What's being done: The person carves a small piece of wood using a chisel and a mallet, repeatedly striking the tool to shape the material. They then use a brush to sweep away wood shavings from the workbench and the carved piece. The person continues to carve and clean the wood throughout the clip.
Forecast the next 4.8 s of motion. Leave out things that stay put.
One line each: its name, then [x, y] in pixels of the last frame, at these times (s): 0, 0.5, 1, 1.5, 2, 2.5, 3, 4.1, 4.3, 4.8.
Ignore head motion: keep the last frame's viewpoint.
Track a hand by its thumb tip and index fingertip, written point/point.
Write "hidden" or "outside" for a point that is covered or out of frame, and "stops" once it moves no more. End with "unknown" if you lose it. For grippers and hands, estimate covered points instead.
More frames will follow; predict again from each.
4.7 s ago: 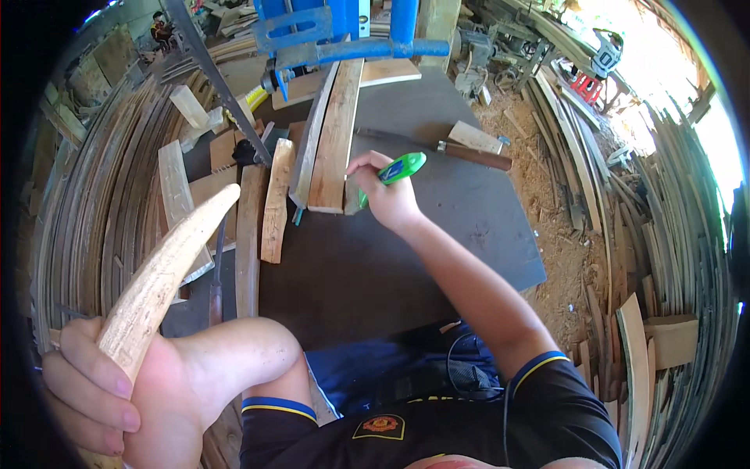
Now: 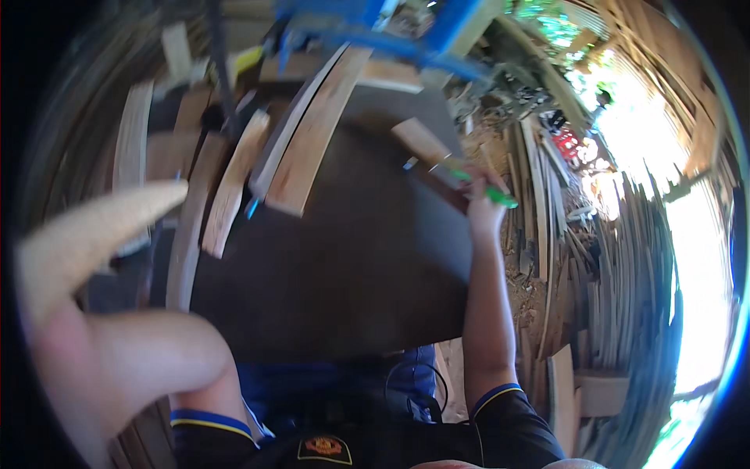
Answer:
tapered wooden stick: hidden hidden hidden [423, 126] [397, 155] [380, 173] [368, 173] [428, 155] [460, 166] [469, 180]
green-handled paintbrush: [475, 183] [474, 180] [463, 178] [458, 175] [463, 178] [441, 169] [415, 142] [388, 149] stops
right hand: [474, 172]/[466, 170] [475, 164]/[467, 162] [464, 164]/[461, 165] [459, 169]/[457, 168] [455, 172]/[460, 165] [425, 173]/[429, 164] [407, 184]/[407, 149] [435, 165]/[437, 163] [489, 167]/[478, 166] [499, 173]/[501, 165]

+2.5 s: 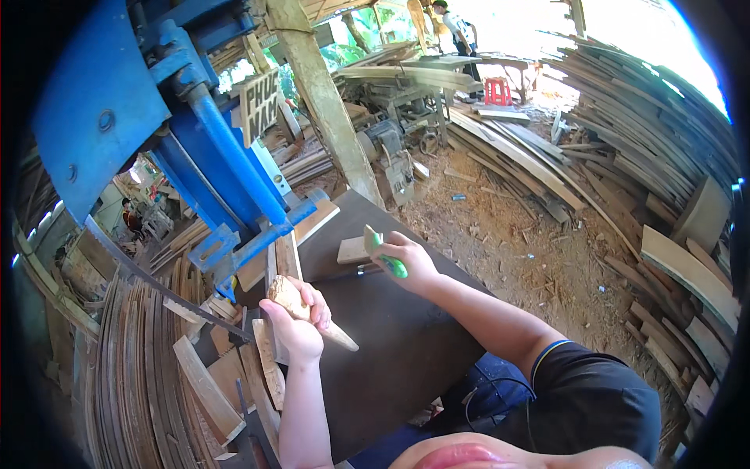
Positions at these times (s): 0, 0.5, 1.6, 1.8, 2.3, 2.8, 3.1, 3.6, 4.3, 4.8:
tapered wooden stick: [307, 314] [317, 312] [361, 258] [389, 241] [401, 244] [388, 248] [389, 244] [369, 252] [378, 247] [375, 248]
green-handled paintbrush: [384, 253] [351, 256] [339, 279] stops
folded blue-backed sandpaper: hidden hidden hidden hidden hidden hidden [242, 324] [238, 327] [241, 273] [232, 219]
left hand: [251, 303]/[304, 301] [271, 294]/[309, 297] [362, 280]/[368, 297] [374, 283]/[376, 299] [354, 288]/[341, 315] [237, 349]/[229, 346] [249, 345]/[241, 338] [234, 338]/[230, 340] [212, 295]/[204, 292] [213, 241]/[206, 238]
right hand: [379, 264]/[376, 257] [376, 282]/[351, 263] [364, 263]/[370, 257] [404, 223]/[402, 227] [410, 222]/[411, 211] [383, 253]/[393, 227] [385, 247]/[393, 227] [384, 253]/[365, 245] [367, 291]/[363, 287] [367, 294]/[363, 291]

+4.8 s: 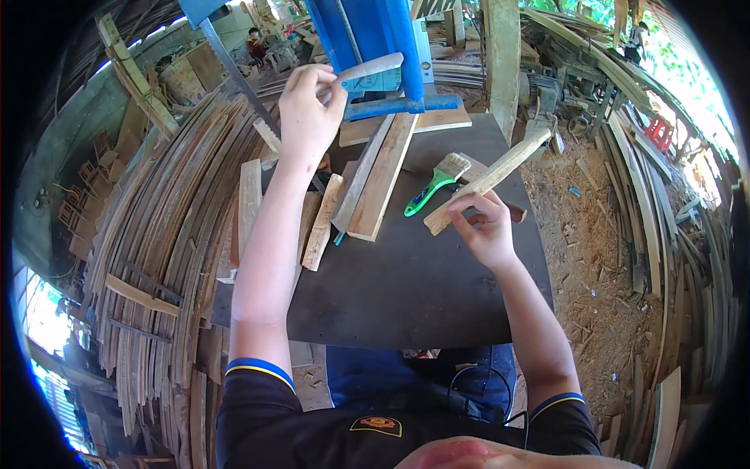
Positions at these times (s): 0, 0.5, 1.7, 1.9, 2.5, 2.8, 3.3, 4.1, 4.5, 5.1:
tapered wooden stick: [489, 179] [487, 182] [415, 131] [413, 117] [411, 139] [392, 97] [391, 87] [406, 122] [437, 179] [416, 124]
folded blue-backed sandpaper: [368, 74] [377, 112] [391, 106] [399, 104] [393, 106] [381, 105] [384, 105] [397, 104] [421, 103] [410, 103]
left hand: [338, 84]/[332, 79] [357, 130]/[349, 121] [386, 111]/[383, 92] [392, 107]/[387, 90] [387, 112]/[383, 97] [389, 114]/[387, 101] [383, 113]/[383, 98] [394, 113]/[387, 101] [408, 110]/[397, 98] [394, 110]/[387, 99]
right hand: [454, 214]/[453, 209] [453, 214]/[451, 211] [437, 181]/[433, 135] [433, 156]/[427, 112] [434, 181]/[425, 130] [415, 138]/[409, 91] [401, 124]/[391, 79] [430, 161]/[422, 127] [464, 205]/[444, 160] [435, 141]/[420, 115]

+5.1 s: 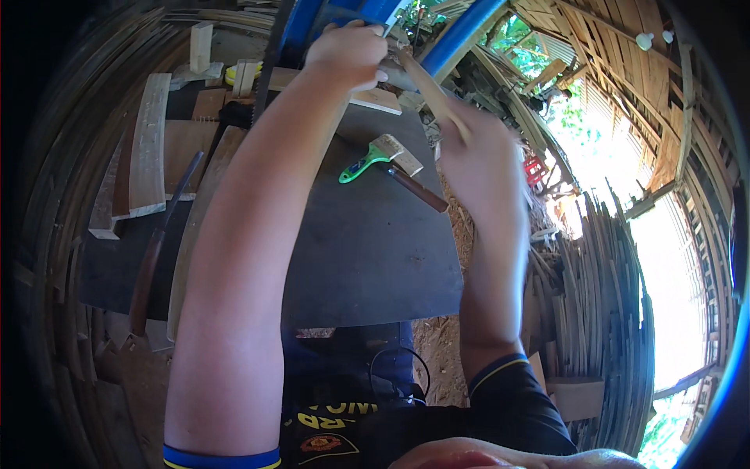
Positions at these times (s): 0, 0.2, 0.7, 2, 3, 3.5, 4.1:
tapered wooden stick: [439, 103] [413, 66] [419, 84] [414, 65] [404, 58] [404, 89] [419, 184]
folded blue-backed sandpaper: [396, 75] [393, 73] [399, 81] [400, 77] [382, 65] [377, 65] [369, 64]
left hand: [378, 74]/[373, 60] [379, 70]/[371, 56] [376, 71]/[379, 55] [378, 71]/[379, 50] [366, 60]/[365, 44] [375, 69]/[365, 53] [362, 67]/[363, 49]
right hand: [454, 126]/[445, 98] [432, 93]/[422, 61] [427, 94]/[418, 66] [411, 86]/[408, 57] [399, 108]/[410, 65] [388, 136]/[404, 95] [425, 226]/[433, 185]

